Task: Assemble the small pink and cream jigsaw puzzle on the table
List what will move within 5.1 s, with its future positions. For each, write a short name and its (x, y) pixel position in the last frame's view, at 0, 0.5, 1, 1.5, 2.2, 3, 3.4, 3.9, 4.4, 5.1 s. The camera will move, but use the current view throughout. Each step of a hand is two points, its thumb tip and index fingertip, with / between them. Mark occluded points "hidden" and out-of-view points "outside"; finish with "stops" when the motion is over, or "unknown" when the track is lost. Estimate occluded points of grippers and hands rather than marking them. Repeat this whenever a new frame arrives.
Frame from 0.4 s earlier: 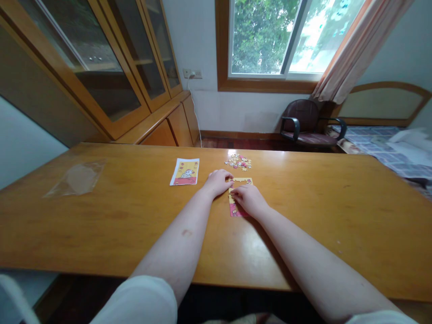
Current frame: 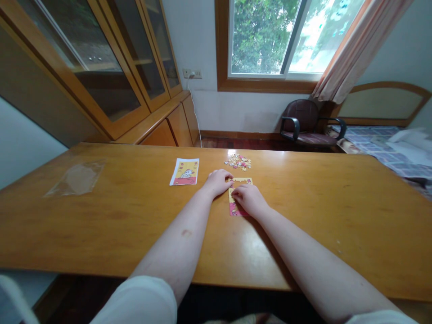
left hand: (232, 182)/(232, 179) (232, 182)/(233, 179) (232, 182)/(233, 179) (232, 181)/(232, 178) (221, 171)/(223, 171) (229, 172)/(235, 167) (232, 172)/(237, 170) (225, 169)/(229, 166) (227, 168)/(229, 167) (230, 171)/(235, 167)
right hand: (234, 195)/(232, 196) (233, 198)/(231, 200) (229, 212)/(227, 193) (249, 188)/(249, 181) (256, 174)/(256, 174) (254, 167)/(252, 173) (243, 174)/(240, 173) (246, 171)/(243, 170) (242, 172)/(244, 164) (238, 175)/(240, 167)

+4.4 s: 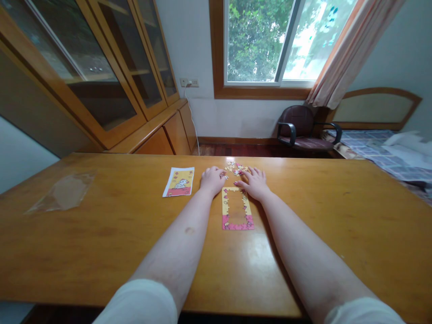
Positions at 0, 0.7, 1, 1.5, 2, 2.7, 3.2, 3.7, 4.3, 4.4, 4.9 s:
left hand: (223, 176)/(225, 175) (226, 180)/(232, 175) (229, 182)/(234, 180) (225, 179)/(230, 180) (222, 178)/(227, 177) (224, 179)/(228, 179) (229, 182)/(234, 179) (226, 180)/(231, 173) (226, 179)/(229, 173) (229, 180)/(232, 173) (231, 181)/(234, 175)
right hand: (238, 181)/(241, 172) (235, 184)/(237, 175) (234, 184)/(235, 175) (238, 179)/(237, 176) (244, 177)/(241, 176) (240, 180)/(239, 176) (251, 177)/(247, 175) (238, 180)/(238, 173) stops

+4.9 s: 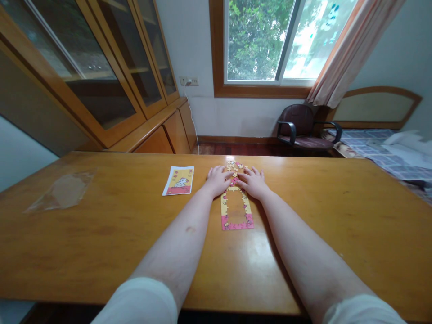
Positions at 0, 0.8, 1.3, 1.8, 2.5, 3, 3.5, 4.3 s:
left hand: (231, 180)/(234, 174) (225, 178)/(228, 173) (222, 178)/(225, 173) (224, 176)/(223, 168) (224, 176)/(222, 168) (224, 176)/(223, 169) (224, 177)/(223, 170) (231, 180)/(234, 174)
right hand: (236, 181)/(237, 174) (244, 175)/(245, 170) (247, 177)/(245, 173) (249, 175)/(252, 167) (243, 175)/(242, 169) (245, 171)/(244, 173) (253, 170)/(252, 173) (246, 170)/(243, 173)

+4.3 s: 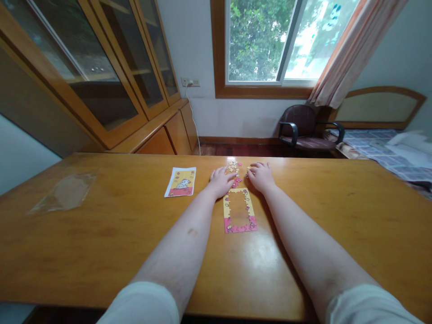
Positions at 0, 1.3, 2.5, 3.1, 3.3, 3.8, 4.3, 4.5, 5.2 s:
left hand: (233, 181)/(236, 175) (224, 174)/(227, 174) (223, 173)/(225, 172) (230, 177)/(230, 172) (228, 176)/(228, 171) (227, 174)/(227, 171) (236, 180)/(235, 175) (234, 179)/(232, 173) (230, 175)/(230, 171)
right hand: (248, 171)/(245, 174) (240, 173)/(238, 167) (248, 168)/(246, 169) (242, 171)/(243, 172) stops

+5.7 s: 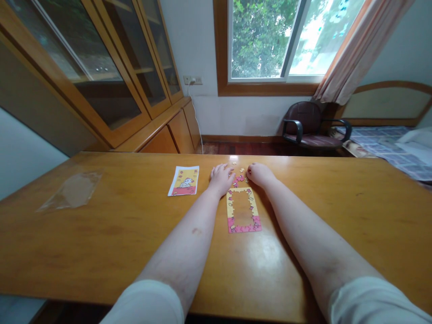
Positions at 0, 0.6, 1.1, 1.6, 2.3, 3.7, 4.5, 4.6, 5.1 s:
loose cream-yellow puzzle pieces: hidden hidden hidden hidden hidden (252, 171) (258, 170) (258, 170) (262, 170)
left hand: (234, 173)/(233, 170) (233, 173)/(233, 170) (233, 173)/(232, 170) (232, 172)/(232, 169) (229, 175)/(233, 171) (224, 174)/(228, 172) (221, 173)/(222, 169) stops
right hand: (248, 172)/(249, 173) (248, 173)/(249, 173) (250, 169)/(249, 170) (249, 173)/(249, 173) (241, 171)/(239, 171) (253, 175)/(253, 170) (242, 169)/(238, 168) (237, 168)/(235, 164) (241, 177)/(239, 171)

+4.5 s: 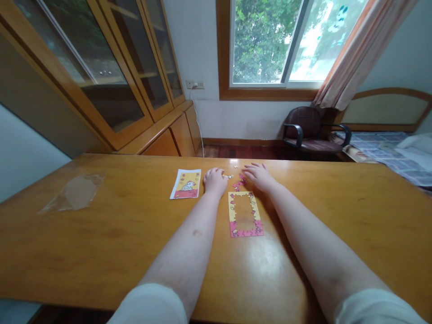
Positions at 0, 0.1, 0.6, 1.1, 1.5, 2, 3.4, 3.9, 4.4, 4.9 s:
left hand: (223, 177)/(224, 172) (222, 176)/(223, 172) (223, 176)/(223, 170) (229, 179)/(230, 171) (229, 179)/(230, 173) (223, 177)/(222, 171) (238, 212)/(237, 189) (237, 214)/(237, 194) (234, 203)/(235, 192) (233, 201)/(233, 190)
right hand: (243, 172)/(240, 171) (239, 172)/(237, 167) (242, 180)/(240, 175) (251, 174)/(251, 166) (248, 178)/(244, 174) (252, 174)/(249, 173) (249, 201)/(249, 184) (245, 207)/(248, 190) (247, 202)/(248, 187) (252, 192)/(254, 184)

